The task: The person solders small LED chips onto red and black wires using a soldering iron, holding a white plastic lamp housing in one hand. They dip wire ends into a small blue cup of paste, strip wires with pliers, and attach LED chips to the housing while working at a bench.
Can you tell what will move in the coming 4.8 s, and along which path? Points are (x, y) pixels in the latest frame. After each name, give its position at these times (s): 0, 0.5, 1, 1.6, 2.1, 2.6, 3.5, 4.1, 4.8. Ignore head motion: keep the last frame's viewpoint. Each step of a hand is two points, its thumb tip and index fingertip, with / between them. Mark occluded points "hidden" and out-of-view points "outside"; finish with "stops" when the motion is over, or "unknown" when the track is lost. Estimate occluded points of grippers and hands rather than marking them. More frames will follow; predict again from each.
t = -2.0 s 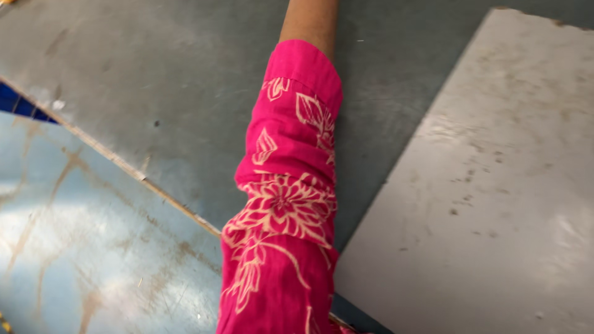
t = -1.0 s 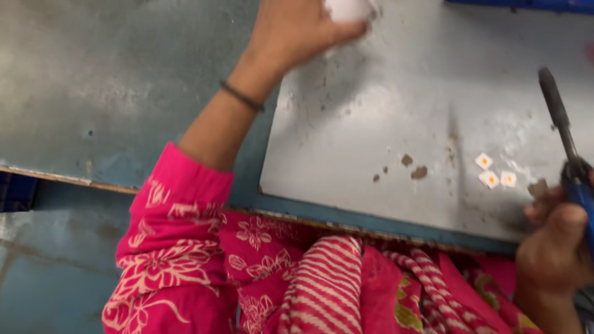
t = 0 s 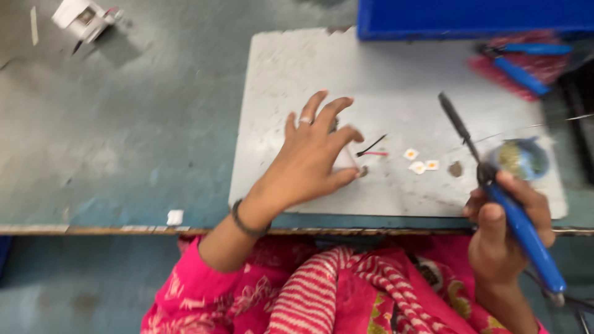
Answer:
white lamp housing with red and black wires: (336, 156) (382, 167) (402, 171) (434, 177) (416, 178) (412, 184) (393, 186) (373, 179) (394, 180)
blue-handled soldering iron: (492, 184) outside hidden hidden hidden hidden hidden hidden hidden
blue-handled cutting pliers: (515, 61) (515, 61) (515, 61) (515, 61) (515, 61) (518, 119) (522, 232) (509, 202) (525, 206)
left hand: (363, 173)/(361, 138) (410, 162)/(406, 162) (442, 193)/(437, 190) (483, 211)/(480, 208) (477, 191)/(472, 189) (485, 184)/(484, 176) (465, 212)/(462, 208) (441, 200)/(439, 198) (463, 198)/(462, 194)
right hand: (498, 205)/(509, 178) outside outside outside outside unknown

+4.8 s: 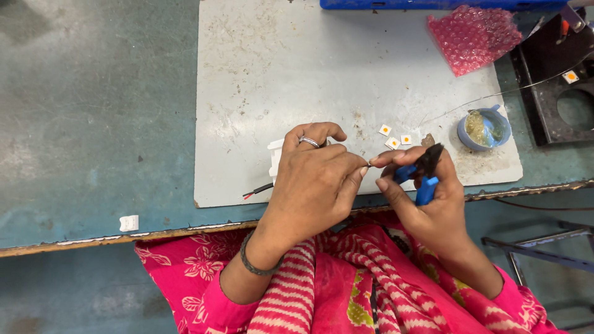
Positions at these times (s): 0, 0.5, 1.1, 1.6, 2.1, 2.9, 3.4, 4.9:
white lamp housing with red and black wires: (297, 160) (285, 164) (289, 164) (272, 173) (277, 164) (273, 151) (267, 151) (238, 177)
blue-handled cutting pliers: (421, 173) (407, 163) (412, 157) (406, 169) (403, 167) (389, 162) (398, 154) (336, 209)
left hand: (360, 171)/(360, 167) (349, 180)/(348, 176) (352, 174)/(346, 173) (336, 180)/(334, 178) (338, 172)/(337, 171) (332, 160)/(334, 155) (327, 160)/(329, 157) (294, 190)/(301, 184)
right hand: (380, 183)/(400, 161) (367, 177)/(388, 151) (383, 166)/(406, 146) (376, 171)/(394, 151) (368, 177)/(383, 153) (357, 176)/(371, 152) (367, 172)/(379, 147) (324, 237)/(325, 203)

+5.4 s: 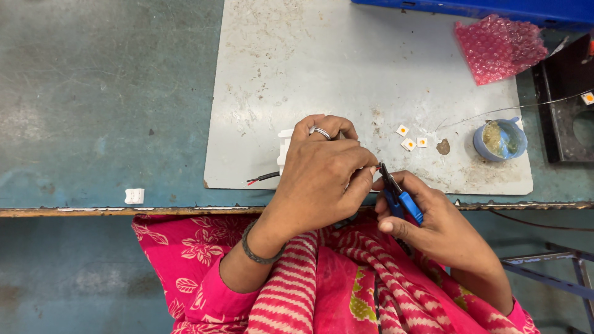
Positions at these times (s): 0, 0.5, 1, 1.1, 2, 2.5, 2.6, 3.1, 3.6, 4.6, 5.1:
white lamp housing with red and black wires: (305, 150) (305, 145) (316, 163) (317, 168) (303, 191) (317, 201) (319, 201) (333, 206) (347, 208) (371, 212) (364, 209)
blue-handled cutting pliers: (399, 198) (400, 192) (409, 211) (408, 218) (367, 261) (518, 224) (478, 139) (442, 97) stops
small blue cup of paste: (499, 140) (499, 140) (499, 140) (499, 140) (499, 140) (499, 140) (499, 140) (499, 140) (499, 140) (445, 205) (419, 216)
left hand: (366, 171)/(371, 166) (366, 165)/(371, 161) (378, 189)/(380, 186) (379, 197)/(380, 195) (357, 240)/(354, 236) (367, 239)/(371, 237) (371, 236)/(374, 233) (387, 236)/(377, 229) (387, 247)/(379, 244) (408, 250)/(402, 244) (412, 244)/(399, 241)
right hand: (379, 223)/(381, 195) (380, 216)/(381, 190) (385, 234)/(389, 211) (384, 239)/(389, 219) (360, 278)/(351, 263) (493, 246)/(474, 201) (457, 164)/(463, 129) (438, 199)/(410, 189) (477, 237)/(450, 237) (449, 233)/(550, 204) (417, 246)/(509, 214)

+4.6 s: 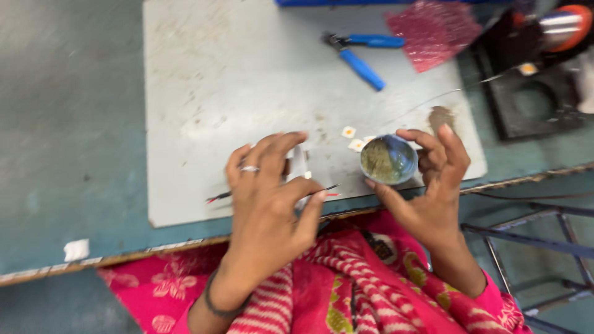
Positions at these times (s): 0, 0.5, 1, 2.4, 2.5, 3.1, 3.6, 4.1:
white lamp housing with red and black wires: (277, 169) (270, 168) (274, 168) (257, 168) (255, 167) (251, 157) (247, 153) (246, 151)
small blue cup of paste: (389, 160) (313, 175) (317, 186) (287, 183) (292, 184) (293, 184) (296, 173) (307, 164)
left hand: (319, 200)/(313, 195) (322, 192)/(309, 193) (325, 194)/(315, 194) (308, 186)/(303, 185) (307, 185)/(301, 185) (299, 178)/(295, 179) (299, 175)/(295, 172) (297, 173)/(293, 171)
right hand: (373, 180)/(443, 125) (345, 198)/(403, 141) (346, 208)/(397, 140) (347, 196)/(417, 139) (348, 197)/(420, 142) (352, 202)/(423, 141) (345, 202)/(410, 116) (349, 192)/(413, 107)

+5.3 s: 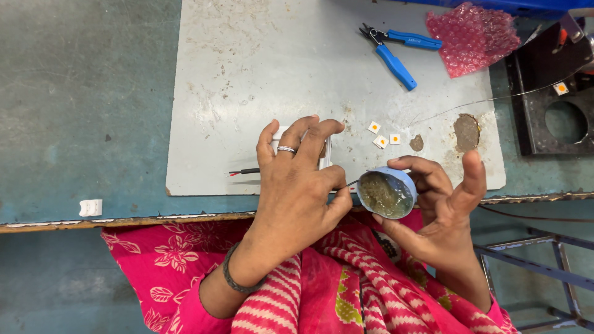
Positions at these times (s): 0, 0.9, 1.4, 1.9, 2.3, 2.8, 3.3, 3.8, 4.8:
white lamp housing with red and black wires: (299, 150) (303, 149) (303, 149) (303, 149) (302, 149) (300, 150) (297, 149) (299, 130) (292, 133)
small blue cup of paste: (386, 193) (386, 195) (390, 187) (387, 186) (385, 185) (384, 183) (430, 159) (465, 132) (465, 132)
small white LED chip with yellow center: (374, 127) (374, 127) (374, 127) (374, 127) (374, 127) (374, 127) (374, 127) (374, 127) (348, 158)
left hand: (344, 191)/(333, 190) (349, 189)/(337, 190) (349, 189)/(337, 189) (345, 193)/(334, 194) (345, 194)/(333, 195) (344, 195)/(333, 195) (344, 188)/(334, 188) (345, 169)/(337, 166) (315, 179)/(314, 177)
right hand: (379, 217)/(470, 149) (380, 219)/(457, 152) (385, 212)/(468, 143) (383, 212)/(468, 143) (381, 210)/(465, 141) (379, 208)/(463, 139) (415, 180)/(518, 132) (407, 145)/(451, 106) (353, 163)/(361, 125)

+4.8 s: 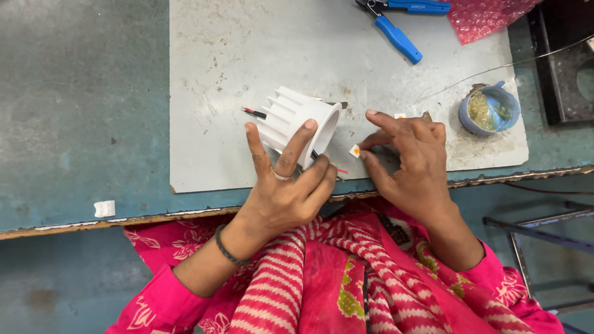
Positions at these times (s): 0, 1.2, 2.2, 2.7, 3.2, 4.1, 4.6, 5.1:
white lamp housing with red and black wires: (299, 126) (301, 126) (298, 122) (297, 123) (297, 118) (302, 118) (313, 113) (315, 115)
blue-handled soldering iron: hidden hidden hidden hidden hidden outside outside (542, 168)
left hand: (326, 172)/(325, 170) (335, 169)/(326, 171) (335, 168)/(326, 169) (337, 166)/(329, 164) (337, 165)/(328, 164) (340, 164)/(328, 167) (342, 161)/(342, 153) (340, 156)/(339, 154)
right hand: (365, 153)/(371, 112) (356, 164)/(365, 125) (536, 174)/outside outside outside outside outside outside/(577, 176)

